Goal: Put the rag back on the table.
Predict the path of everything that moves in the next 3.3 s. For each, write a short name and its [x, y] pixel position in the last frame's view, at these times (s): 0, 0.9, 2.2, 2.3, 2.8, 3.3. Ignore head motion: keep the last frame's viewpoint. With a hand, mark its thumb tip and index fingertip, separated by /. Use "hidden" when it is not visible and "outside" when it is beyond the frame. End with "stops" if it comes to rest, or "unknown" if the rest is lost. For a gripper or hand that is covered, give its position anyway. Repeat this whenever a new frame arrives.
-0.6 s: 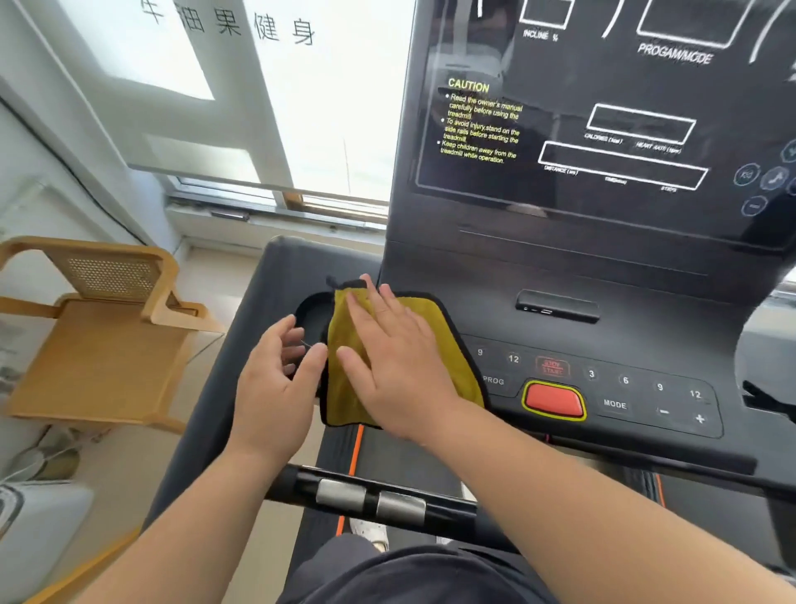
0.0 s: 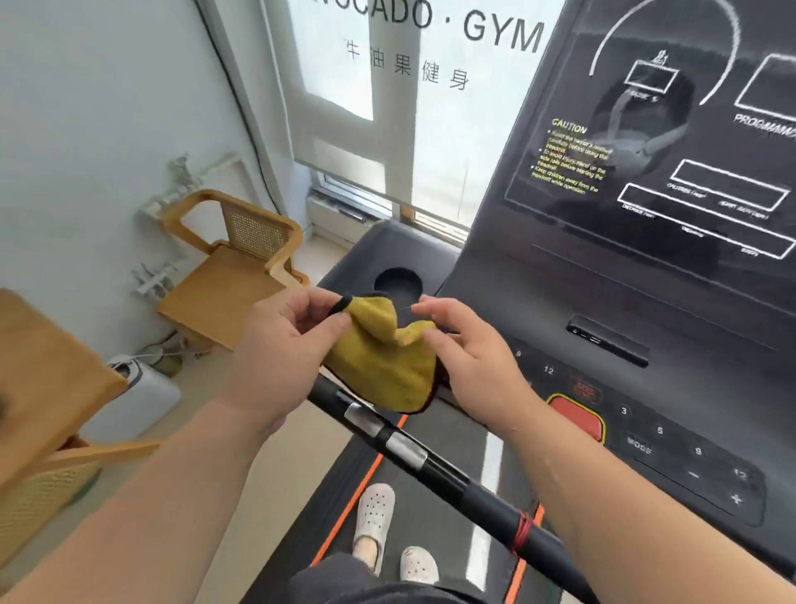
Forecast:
yellow rag with black trim: [381, 355] outside outside outside outside outside
left hand: [347, 316]/[354, 306] outside outside outside outside outside
right hand: [424, 331]/[406, 310] outside outside outside outside outside

